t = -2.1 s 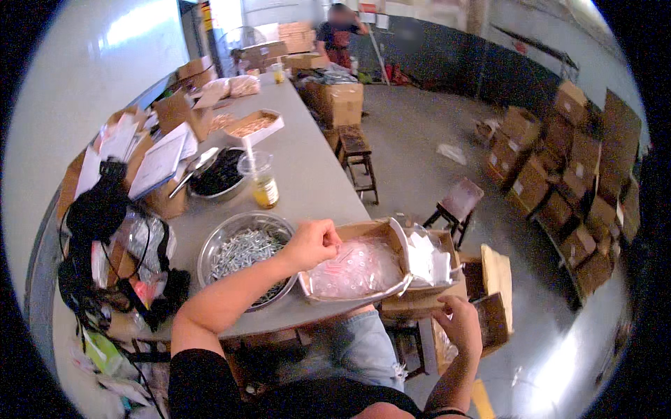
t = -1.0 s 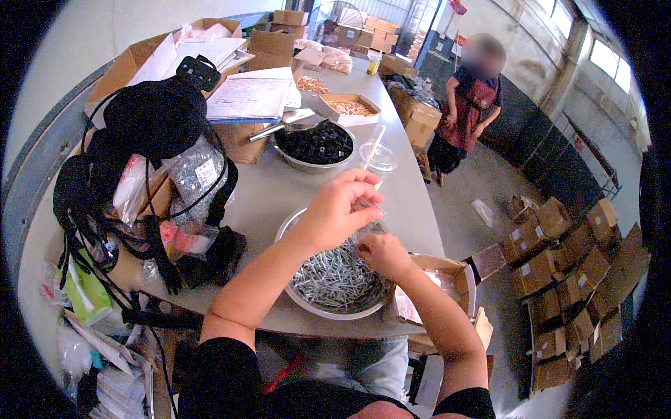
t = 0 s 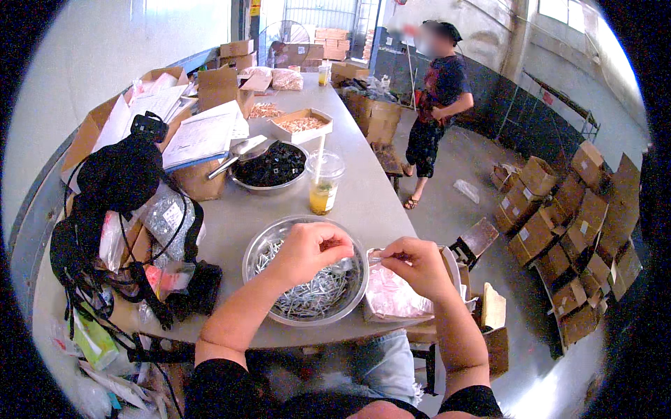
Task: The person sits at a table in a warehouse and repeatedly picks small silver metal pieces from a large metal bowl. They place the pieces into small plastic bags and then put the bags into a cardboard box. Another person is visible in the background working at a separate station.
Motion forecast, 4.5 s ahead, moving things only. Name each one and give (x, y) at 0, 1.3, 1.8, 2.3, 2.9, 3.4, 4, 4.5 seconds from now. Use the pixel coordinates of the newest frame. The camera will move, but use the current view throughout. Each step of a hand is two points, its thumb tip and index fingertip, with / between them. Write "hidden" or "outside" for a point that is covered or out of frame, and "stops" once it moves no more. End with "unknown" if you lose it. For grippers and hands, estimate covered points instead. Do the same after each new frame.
small clear plastic bag: (351, 264) (354, 272) (346, 272) (357, 269) (359, 271) (451, 310) (478, 352) hidden
few silver screws: (374, 257) (362, 263) (344, 268) hidden hidden hidden hidden hidden
left hand: (350, 253)/(346, 248) (360, 280)/(351, 268) (361, 290)/(357, 274) (357, 279)/(359, 279) (357, 264)/(355, 257) (369, 290)/(370, 277) (384, 289)/(381, 279) (395, 281)/(394, 273)
right hand: (383, 263)/(383, 255) (374, 264)/(369, 259) (352, 273)/(346, 260) (355, 282)/(350, 269) (366, 268)/(370, 261) (459, 312)/(464, 308) (481, 333)/(486, 329) (456, 316)/(462, 309)

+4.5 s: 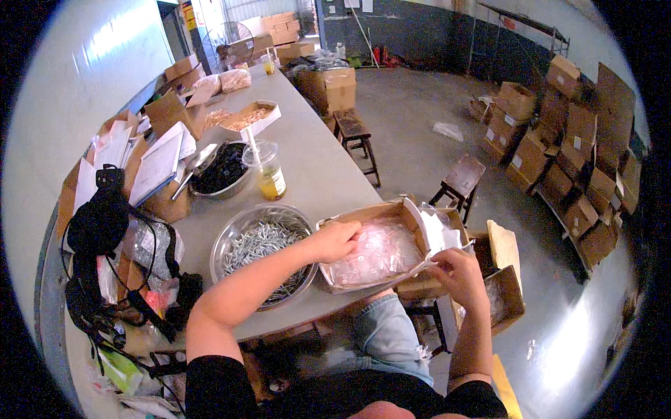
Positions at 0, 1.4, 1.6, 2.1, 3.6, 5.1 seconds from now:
small clear plastic bag: (359, 241) (256, 221) (262, 229) (257, 229) (289, 245) hidden
few silver screws: hidden hidden (285, 259) (289, 264) (291, 239) hidden
left hand: (358, 246)/(356, 239) (253, 210)/(254, 210) (257, 221)/(257, 219) (248, 224)/(247, 221) (285, 241)/(281, 236) (358, 222)/(358, 219)
right hand: (432, 270)/(437, 261) (291, 271)/(287, 266) (290, 259)/(288, 255) (295, 267)/(294, 264) (295, 244)/(298, 235) (457, 280)/(463, 267)

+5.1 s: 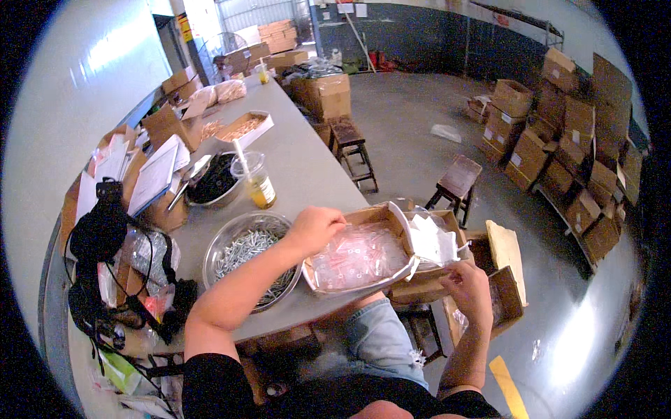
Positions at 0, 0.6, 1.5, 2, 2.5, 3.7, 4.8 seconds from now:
small clear plastic bag: (342, 237) (244, 226) (247, 238) (256, 236) (264, 254) (270, 268) (471, 309)
few silver screws: hidden hidden (281, 278) (276, 279) (252, 245) hidden hidden
left hand: (341, 227)/(342, 224) (240, 219)/(239, 215) (260, 235)/(250, 233) (265, 238)/(250, 238) (276, 267)/(269, 256) (269, 255)/(264, 254) (368, 237)/(364, 231)
right hand: (445, 283)/(451, 269) (281, 282)/(272, 270) (286, 283)/(283, 276) (281, 282)/(281, 280) (259, 244)/(257, 241) (276, 259)/(277, 250) (471, 301)/(479, 292)

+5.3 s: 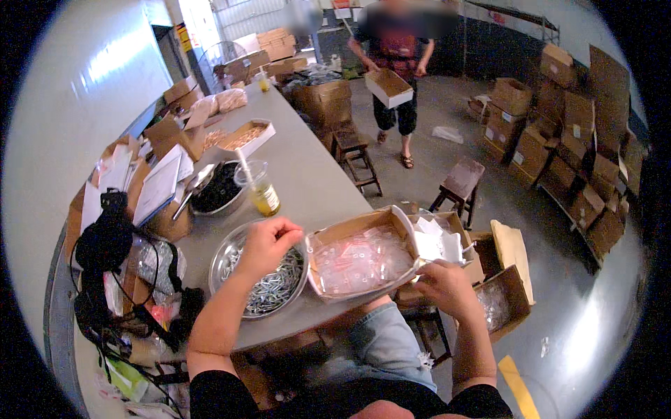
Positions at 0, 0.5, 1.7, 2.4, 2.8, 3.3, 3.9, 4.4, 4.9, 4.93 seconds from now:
small clear plastic bag: (303, 245) (252, 241) (272, 252) (264, 255) (265, 255) (276, 247) (271, 245) (276, 249) (283, 267) (285, 270)
few silver screws: hidden hidden (270, 237) (261, 240) (268, 244) (276, 247) (272, 248) (277, 252) hidden hidden
left hand: (299, 234)/(297, 234) (247, 229)/(244, 231) (281, 262)/(273, 254) (260, 264)/(285, 243) (246, 255)/(285, 251) (275, 255)/(270, 247) (281, 261)/(272, 225) (274, 247)/(267, 226) (278, 259)/(275, 256) (281, 262)/(278, 258)
right hand: (419, 286)/(422, 274) (297, 259)/(294, 252) (273, 235)/(271, 235) (268, 265)/(261, 256) (263, 267)/(257, 254) (279, 239)/(281, 234) (279, 244)/(281, 240) (282, 247)/(284, 239) (284, 260)/(285, 254) (289, 263)/(289, 256)

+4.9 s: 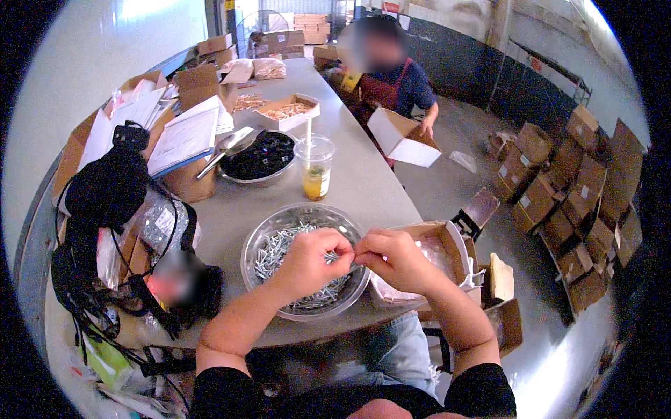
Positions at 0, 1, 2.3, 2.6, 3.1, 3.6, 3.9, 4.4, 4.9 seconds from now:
small clear plastic bag: hidden (388, 257) (314, 217) (323, 231) (342, 253) (341, 257) (340, 260) (345, 256) (471, 290)
left hand: (351, 258)/(346, 254) (390, 251)/(387, 246) (312, 208)/(311, 201) (320, 223)/(314, 219) (349, 272)/(347, 256) (353, 279)/(357, 260) (334, 256)/(353, 249) (341, 243)/(339, 240) (364, 283)/(366, 266)
right hand: (359, 261)/(361, 254) (566, 388)/(560, 375) (338, 255)/(333, 251) (344, 251)/(339, 243) (349, 247)/(345, 233) (342, 256)/(337, 238) (338, 264)/(333, 250) (353, 247)/(357, 241) (476, 295)/(481, 290)

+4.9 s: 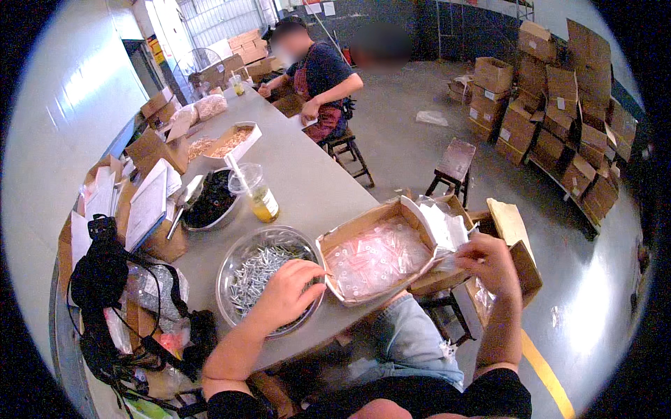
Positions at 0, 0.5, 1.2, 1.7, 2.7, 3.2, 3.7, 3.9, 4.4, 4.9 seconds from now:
small clear plastic bag: (451, 261) (487, 292) hidden hidden hidden hidden hidden hidden hidden hidden
small clear plastic bag: hidden (362, 255) (273, 250) (255, 246) (266, 247) (266, 258) (278, 246) (285, 250) (310, 292) (475, 276)
few silver screws: hidden hidden hidden hidden (281, 229) (256, 259) (278, 242) (286, 251) hidden hidden
left hand: (324, 289)/(323, 272) (359, 255)/(355, 248) (265, 239)/(261, 248) (245, 235)/(244, 236) (274, 250)/(269, 244) (292, 274)/(288, 256) (276, 250)/(273, 230) (281, 250)/(275, 235) (302, 287)/(298, 281) (331, 285)/(328, 271)
right hand: (458, 264)/(462, 258) (485, 277)/(488, 271) (383, 261)/(382, 252) (285, 271)/(273, 257) (281, 233)/(283, 227) (269, 262)/(259, 255) (283, 240)/(286, 234) (291, 238)/(294, 232) (315, 284)/(313, 276) (479, 267)/(482, 263)

